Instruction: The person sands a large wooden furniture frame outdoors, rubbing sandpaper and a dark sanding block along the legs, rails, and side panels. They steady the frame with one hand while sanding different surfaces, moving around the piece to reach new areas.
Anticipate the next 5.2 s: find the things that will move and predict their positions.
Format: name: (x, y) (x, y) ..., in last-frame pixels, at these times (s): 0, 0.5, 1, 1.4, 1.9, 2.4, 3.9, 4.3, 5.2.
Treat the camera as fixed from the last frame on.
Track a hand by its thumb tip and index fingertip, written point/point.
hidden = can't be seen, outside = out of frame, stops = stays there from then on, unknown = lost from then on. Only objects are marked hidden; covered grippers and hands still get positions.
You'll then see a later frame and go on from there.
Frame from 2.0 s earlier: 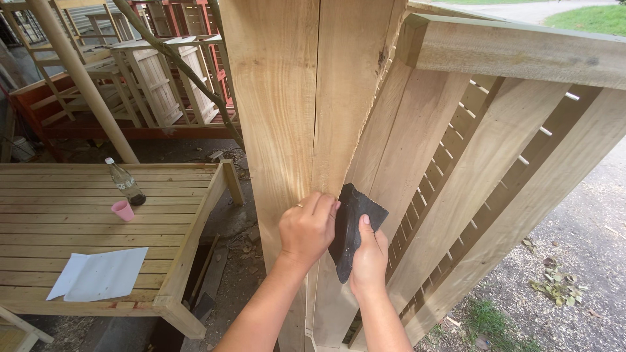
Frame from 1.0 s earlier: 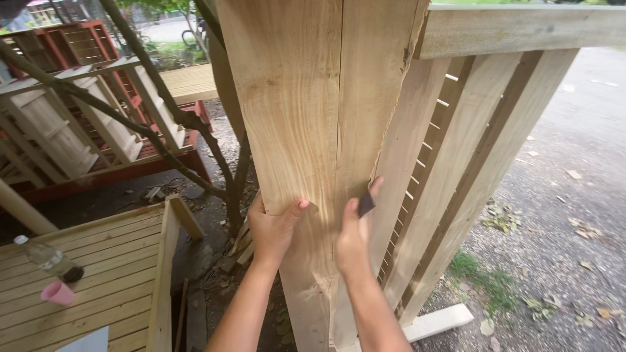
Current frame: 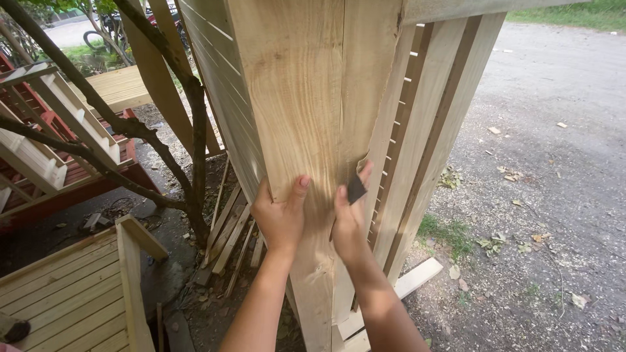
sandpaper sheet, dark with tan backing: (356, 186) (362, 176) (348, 207) (349, 203) (364, 172) (330, 222) (356, 173) (344, 178) (356, 169)
right hand: (345, 185)/(368, 163) (353, 178)/(363, 162) (340, 192)/(363, 166) (345, 188)/(358, 167) (372, 155)/(353, 150) (312, 210)/(354, 186) (313, 186)/(354, 158) (302, 201)/(361, 165) (326, 174)/(348, 161)

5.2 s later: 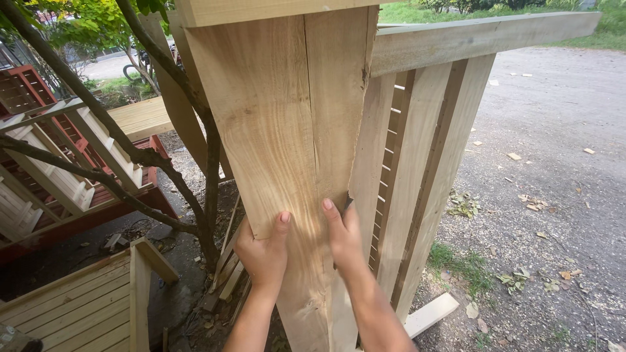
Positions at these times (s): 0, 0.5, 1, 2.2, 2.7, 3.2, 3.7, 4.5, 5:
sandpaper sheet, dark with tan backing: (347, 205) (334, 257) (342, 204) (329, 170) (356, 119) (340, 154) (349, 148) (327, 192) (311, 156)
left hand: (287, 214)/(271, 214) (282, 214)/(267, 211) (284, 212)/(268, 210) (277, 192)/(259, 189) (264, 173)/(264, 174) (261, 171)/(263, 173) (260, 176)/(261, 176) (253, 176)/(255, 180) (224, 176)/(250, 161)
right hand: (313, 213)/(341, 196) (334, 250)/(330, 242) (338, 204)/(348, 178) (306, 171)/(361, 139) (341, 121)/(356, 95) (330, 140)/(363, 110) (334, 143)/(352, 127) (308, 197)/(336, 162) (271, 197)/(273, 149)

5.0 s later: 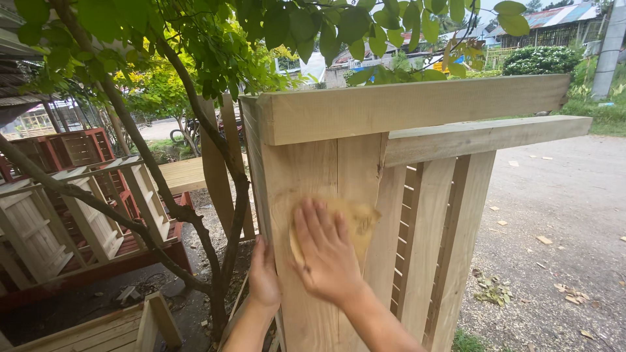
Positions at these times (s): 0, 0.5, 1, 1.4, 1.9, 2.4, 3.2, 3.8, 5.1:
sandpaper sheet, dark with tan backing: (337, 229) (314, 177) (324, 164) (321, 282) (274, 235) (300, 204) (304, 226) (312, 183) (293, 182)
left hand: (259, 240)/(281, 228) (264, 232)/(296, 220) (273, 229)/(301, 216) (253, 227)/(271, 228) (258, 235)/(259, 201) (297, 203)/(265, 172) (289, 193)/(283, 190) (287, 159)/(288, 168) (284, 157)/(281, 159)
right hand: (299, 263)/(305, 221) (273, 217)/(276, 171) (285, 205)/(284, 160) (321, 309)/(307, 286) (344, 200)/(344, 193) (331, 185)/(376, 157) (340, 190)/(390, 162) (347, 191)/(393, 164) (336, 195)/(383, 171)

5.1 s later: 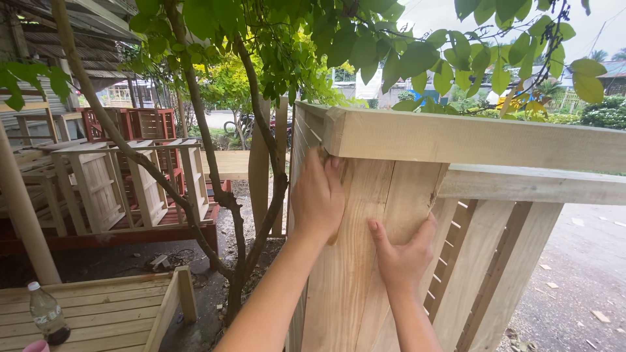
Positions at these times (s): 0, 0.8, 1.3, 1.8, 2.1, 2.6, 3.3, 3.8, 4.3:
sandpaper sheet, dark with tan backing: (333, 200) (325, 277) (339, 268) (358, 279) (401, 241) (453, 312) outside outside outside
left hand: (329, 177)/(325, 177) (331, 262)/(313, 249) (354, 239)/(320, 218) (369, 247)/(338, 229) (407, 209)/(373, 196) (457, 244)/(422, 234) outside/(561, 143) outside/(520, 233) (432, 351)/(407, 335)
right hand: (370, 221)/(422, 207) (378, 223)/(431, 205) (384, 225)/(442, 208) (410, 225)/(476, 205) (447, 229)/(520, 208) (519, 233)/(610, 205) outside outside (612, 248)/outside

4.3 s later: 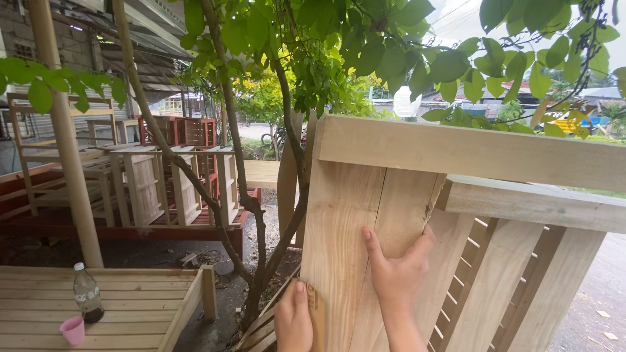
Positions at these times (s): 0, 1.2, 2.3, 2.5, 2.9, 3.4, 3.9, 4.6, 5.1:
sandpaper sheet, dark with tan backing: (315, 315) (336, 249) (337, 224) (341, 211) (322, 300) (325, 309) (347, 212) (339, 215) (293, 338)
left hand: (310, 279)/(309, 277) (315, 220)/(320, 217) (324, 193)/(323, 190) (320, 182)/(318, 180) (308, 264)/(306, 258) (311, 272)/(304, 262) (329, 186)/(328, 182) (321, 186)/(319, 183) (278, 313)/(285, 304)
right hand: (367, 231)/(423, 220) (380, 233)/(437, 221) (377, 230)/(432, 217) (378, 230)/(435, 217) (374, 228)/(430, 214) (376, 230)/(428, 215) (381, 227)/(432, 213) (377, 229)/(430, 216) (384, 241)/(434, 225)

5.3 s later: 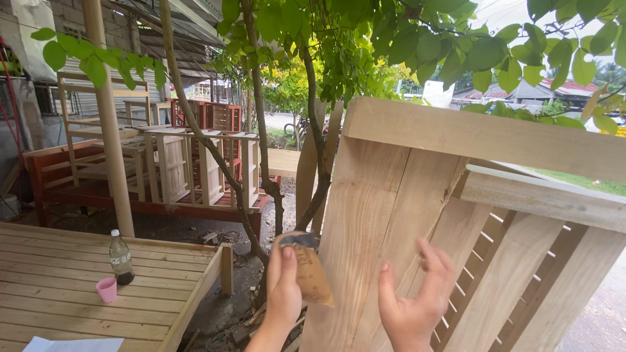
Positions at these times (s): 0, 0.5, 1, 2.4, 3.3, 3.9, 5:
sandpaper sheet, dark with tan backing: (307, 268) hidden hidden outside outside outside outside
left hand: (287, 252)/(302, 244) (372, 286)/(362, 273) (356, 299)/(347, 285) outside outside outside outside
right hand: (387, 257)/(420, 236) (370, 284)/(367, 275) (355, 296)/(354, 287) outside outside outside outside

